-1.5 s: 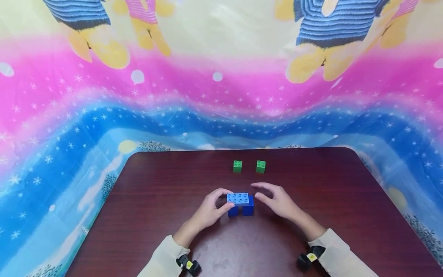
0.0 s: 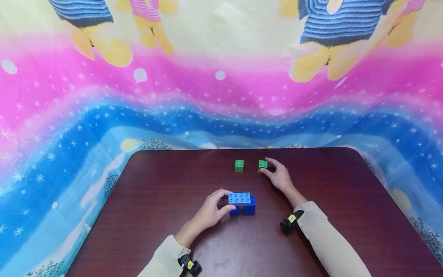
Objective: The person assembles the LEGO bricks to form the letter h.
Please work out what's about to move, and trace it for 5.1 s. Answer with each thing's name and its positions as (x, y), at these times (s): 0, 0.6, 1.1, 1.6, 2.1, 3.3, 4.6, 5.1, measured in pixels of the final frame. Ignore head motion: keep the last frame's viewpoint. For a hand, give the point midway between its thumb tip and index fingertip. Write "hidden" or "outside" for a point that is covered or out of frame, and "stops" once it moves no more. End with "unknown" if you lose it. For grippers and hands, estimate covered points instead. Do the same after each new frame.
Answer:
green square LEGO brick: (263, 165) (264, 167) (268, 169) (270, 172) (268, 174) (248, 185) (235, 195) (236, 195)
right hand: (266, 164) (268, 165) (272, 167) (274, 171) (272, 173) (251, 185) (237, 194) (236, 194)

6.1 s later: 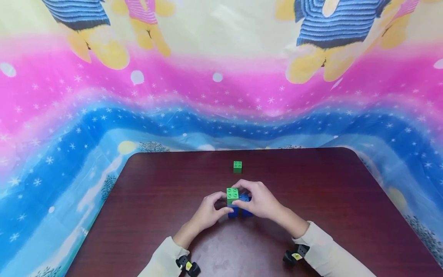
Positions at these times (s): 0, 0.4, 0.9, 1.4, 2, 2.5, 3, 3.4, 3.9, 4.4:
left hand: (234, 205) (234, 205) (234, 205) (235, 206) (234, 205) (234, 205) (219, 183) (223, 169) (236, 163) (240, 164)
right hand: (233, 198) (234, 199) (234, 198) (237, 197) (247, 199) stops

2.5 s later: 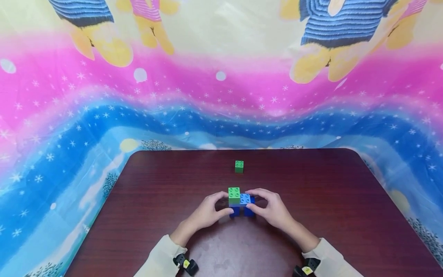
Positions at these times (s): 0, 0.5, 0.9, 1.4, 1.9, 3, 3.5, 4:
green square LEGO brick: (239, 166) (239, 166) (239, 166) (239, 166) (240, 166) (237, 166) (229, 163) (225, 163)
left hand: (235, 204) (221, 182) (225, 168) (238, 162) (242, 164) (240, 164) (232, 161) (228, 162)

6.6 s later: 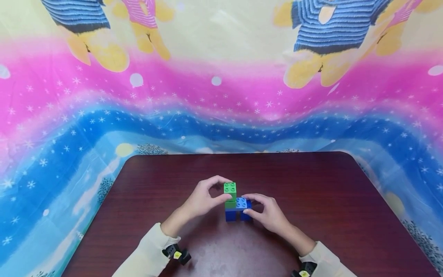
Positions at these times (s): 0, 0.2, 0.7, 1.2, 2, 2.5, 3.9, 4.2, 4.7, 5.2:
green square LEGO brick: (230, 203) (230, 203) (230, 203) (230, 203) (230, 203) (230, 203) (230, 203) (231, 202) (231, 193) (231, 184)
green square LEGO brick: (230, 191) (230, 191) (231, 192) (231, 192) (230, 192) (230, 192) (230, 192) (230, 190) (230, 179) (230, 169)
left hand: (234, 191) (234, 191) (235, 193) (235, 195) (235, 195) (235, 196) (230, 207) (230, 206) (230, 199) (230, 193)

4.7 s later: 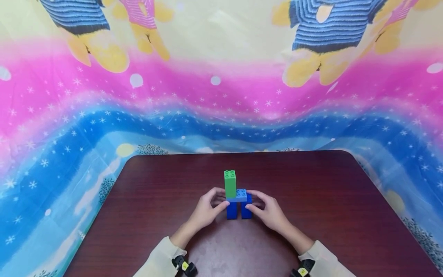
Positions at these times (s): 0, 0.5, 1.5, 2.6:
green square LEGO brick: (230, 192) (230, 182) (232, 178) hidden
green square LEGO brick: (230, 178) (230, 169) (232, 168) hidden

